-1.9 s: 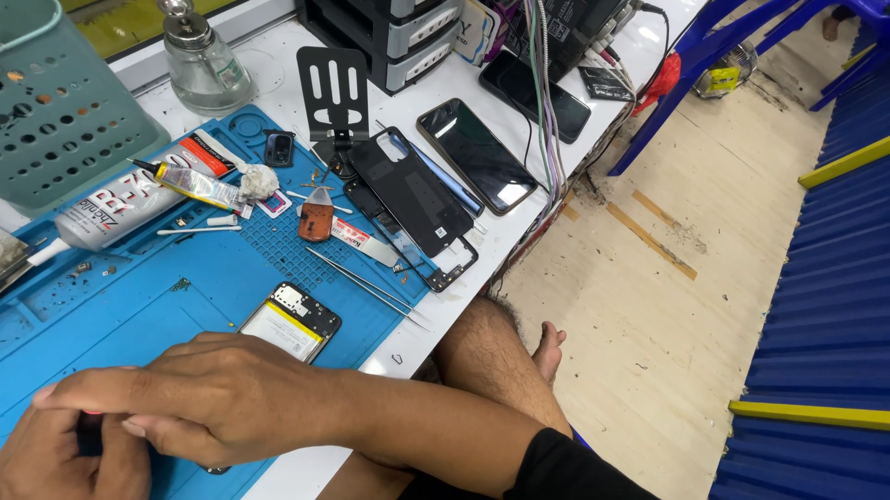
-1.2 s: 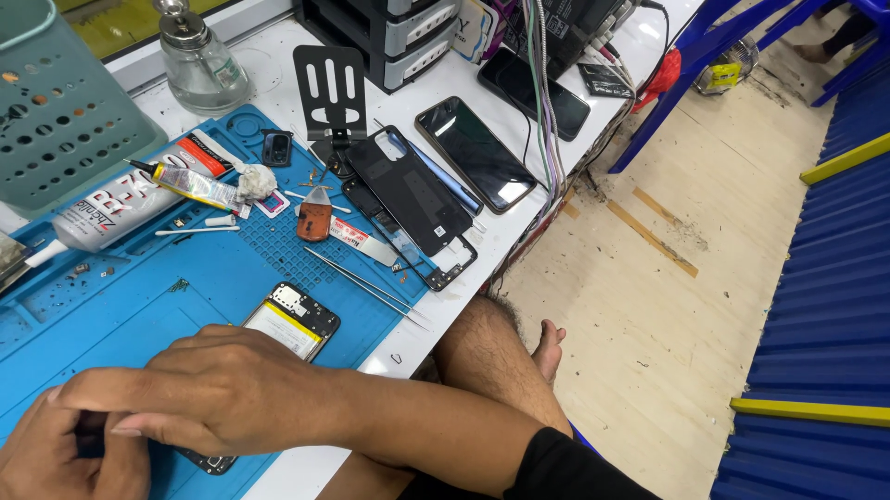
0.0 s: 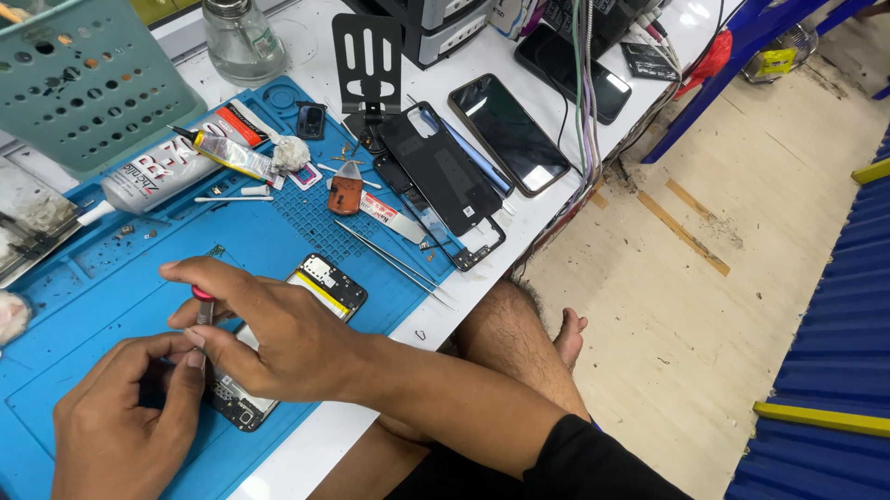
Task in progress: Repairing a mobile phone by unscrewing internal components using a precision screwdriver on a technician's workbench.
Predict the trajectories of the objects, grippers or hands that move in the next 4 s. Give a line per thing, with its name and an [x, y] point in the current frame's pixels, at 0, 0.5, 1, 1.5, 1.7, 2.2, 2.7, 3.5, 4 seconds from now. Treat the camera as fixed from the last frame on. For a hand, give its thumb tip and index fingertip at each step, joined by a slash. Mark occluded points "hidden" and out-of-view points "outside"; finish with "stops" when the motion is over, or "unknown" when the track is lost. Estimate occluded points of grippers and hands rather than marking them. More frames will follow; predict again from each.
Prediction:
silver precision screwdriver with red cap: [204, 318] [209, 315] [212, 312] [221, 301] [201, 307] stops
left hand: [189, 356]/[190, 342] [196, 355]/[191, 348] [188, 353]/[185, 352] [165, 349]/[189, 335] [155, 351]/[182, 341] [152, 349]/[182, 340] [156, 350]/[189, 344] [165, 349]/[184, 336] [167, 349]/[183, 334]
right hand: [197, 332]/[172, 272] [201, 329]/[177, 271] [204, 328]/[181, 263] [209, 321]/[229, 244] [194, 320]/[212, 248] [190, 319]/[209, 246] [191, 319]/[207, 246] [195, 322]/[206, 250] [193, 322]/[203, 253]

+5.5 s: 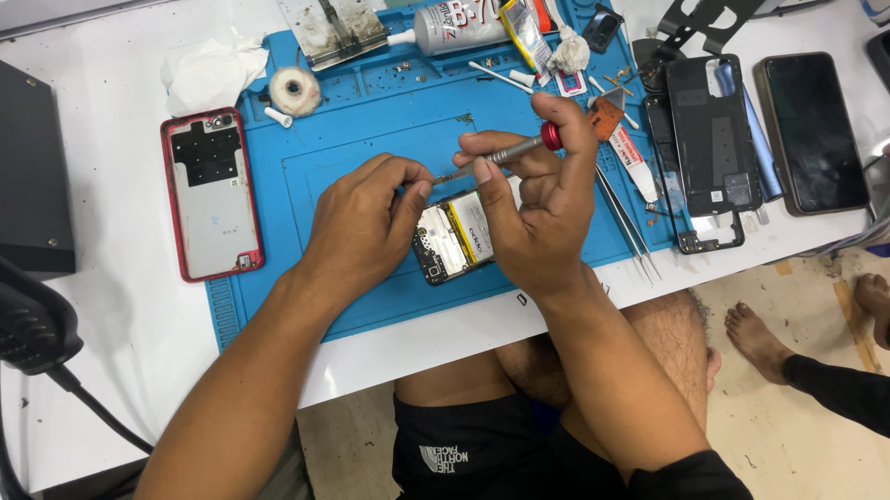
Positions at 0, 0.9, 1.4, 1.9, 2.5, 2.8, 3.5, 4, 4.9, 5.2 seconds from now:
silver precision screwdriver with red cap: [501, 157] [502, 156] [497, 164] [461, 200] [457, 194] [453, 197] [434, 208] [446, 206] [442, 199] [423, 205]
left hand: [424, 185]/[430, 183] [424, 181]/[433, 183] [394, 163]/[412, 164] [394, 167]/[411, 162] [393, 167]/[406, 158] [394, 167]/[407, 157] [393, 168]/[409, 158] [403, 166]/[417, 154] [389, 168]/[403, 149] [388, 185]/[406, 176]
right hand: [480, 167]/[535, 105] [483, 159]/[543, 103] [479, 166]/[540, 103] [444, 206]/[472, 132] [439, 204]/[461, 147] [435, 208]/[452, 148] [427, 222]/[429, 165] [420, 220]/[420, 174] [430, 214]/[437, 148] [422, 216]/[433, 166]

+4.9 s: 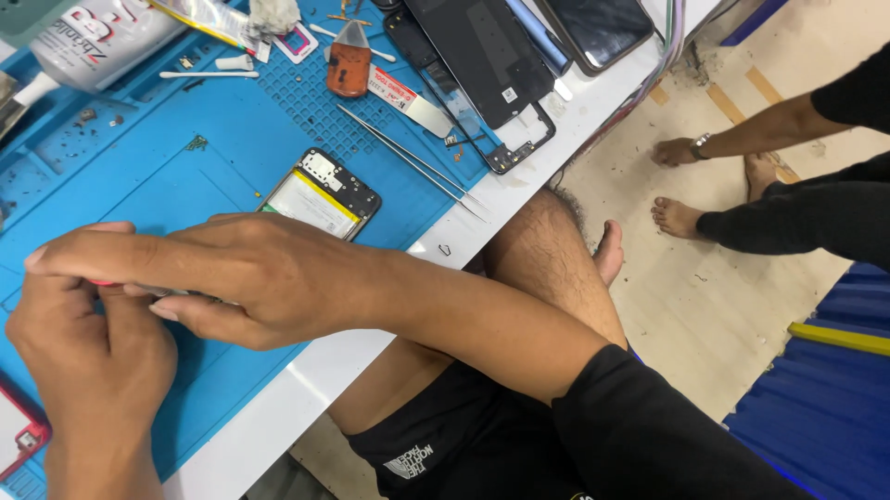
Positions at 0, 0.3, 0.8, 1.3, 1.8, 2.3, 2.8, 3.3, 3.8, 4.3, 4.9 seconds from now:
silver precision screwdriver with red cap: [150, 290] [136, 306] [167, 292] [125, 299] [122, 300] [122, 292] [112, 300] [114, 297] [124, 286] stops
left hand: [106, 265]/[120, 230] [125, 282]/[146, 257] [102, 265]/[121, 229] [98, 263]/[122, 240] [98, 267]/[120, 236] [108, 261]/[124, 239] [107, 270]/[121, 231] [104, 270]/[118, 239] [108, 260]/[123, 231] [116, 258]/[127, 232] [117, 260]/[126, 232]
right hand: [163, 305]/[71, 252] [163, 306]/[89, 272] [160, 307]/[68, 266] [131, 317]/[55, 277] [130, 315]/[46, 271] [119, 318]/[46, 264] [125, 320]/[53, 254] [125, 320]/[55, 253] [128, 307]/[50, 248] [135, 305]/[56, 243] [129, 309]/[57, 243]

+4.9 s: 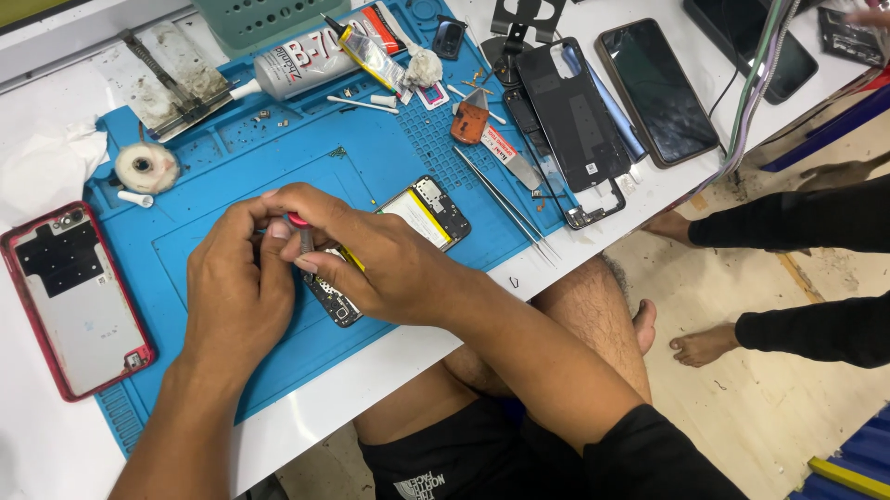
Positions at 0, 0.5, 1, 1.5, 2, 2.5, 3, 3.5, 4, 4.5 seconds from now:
right hand: [300, 260]/[274, 198] [298, 267]/[278, 213] [296, 263]/[276, 208] [289, 271]/[282, 215] [298, 262]/[266, 211] [303, 264]/[281, 215] [306, 263]/[273, 222] [300, 267]/[271, 218] [286, 273]/[277, 219] [280, 279]/[280, 225]

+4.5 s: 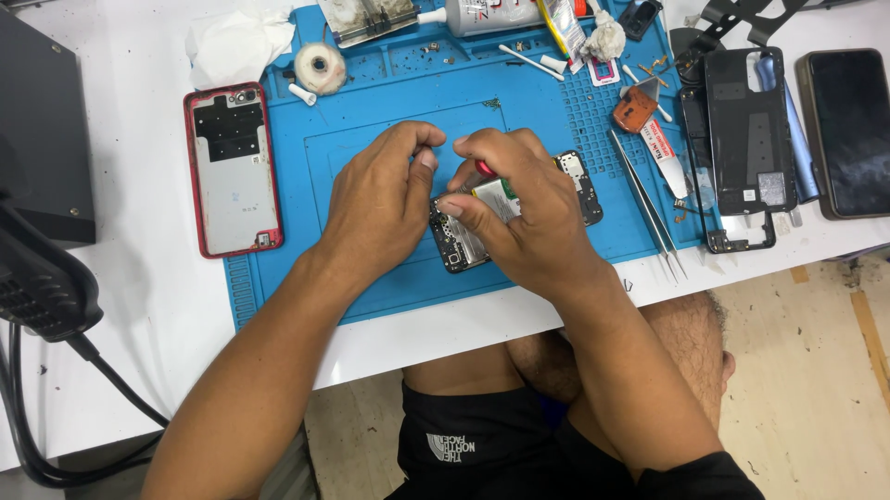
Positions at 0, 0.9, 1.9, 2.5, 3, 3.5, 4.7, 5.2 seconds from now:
silver precision screwdriver with red cap: [470, 182] [473, 178] [536, 135] [552, 131] [548, 134] [548, 135] [548, 153] [481, 200]
left hand: [425, 156]/[439, 143] [430, 155]/[441, 137] [459, 177]/[462, 166] [450, 169]/[455, 161] [449, 166]/[457, 162] [454, 168]/[458, 166] [436, 162]/[443, 142] [435, 162]/[439, 139]
right hand: [441, 204]/[458, 151] [451, 196]/[467, 133] [520, 147]/[590, 68] [538, 142]/[622, 66] [531, 145]/[614, 69] [530, 147]/[602, 75] [539, 158]/[619, 87] [474, 208]/[491, 133]

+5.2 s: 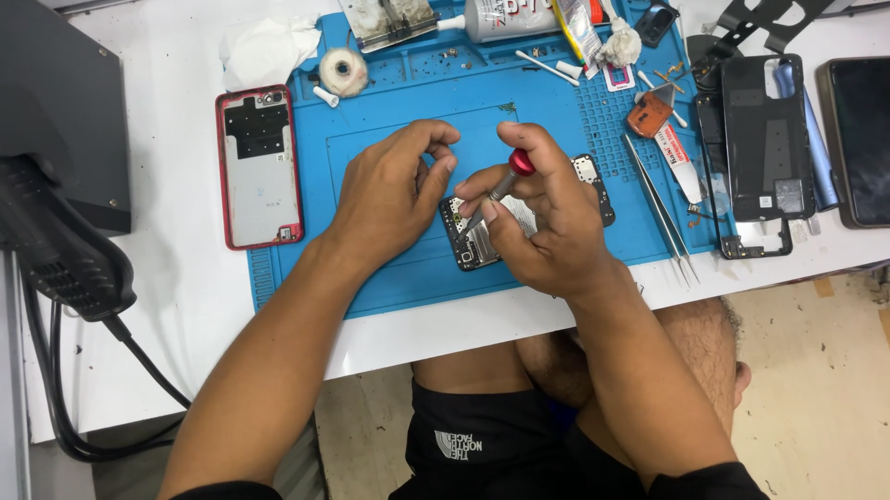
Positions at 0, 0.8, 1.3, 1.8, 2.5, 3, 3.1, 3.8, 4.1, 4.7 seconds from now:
silver precision screwdriver with red cap: [494, 197] [492, 197] [491, 195] hidden hidden [480, 216] [485, 209] [471, 200] stops
left hand: [451, 161]/[455, 139] [451, 162]/[457, 136] [451, 162]/[457, 135] [456, 166]/[456, 135] [445, 173]/[441, 135] [435, 187]/[456, 148] [458, 171]/[464, 146] [457, 167]/[461, 142] stops
right hand: [487, 205]/[504, 133] [481, 206]/[493, 138] [479, 206]/[490, 139] [463, 225]/[445, 184] [438, 239]/[440, 167] [453, 243]/[451, 180] [447, 241]/[458, 193] [457, 209]/[449, 172] [466, 210]/[458, 159] [464, 211]/[452, 179]

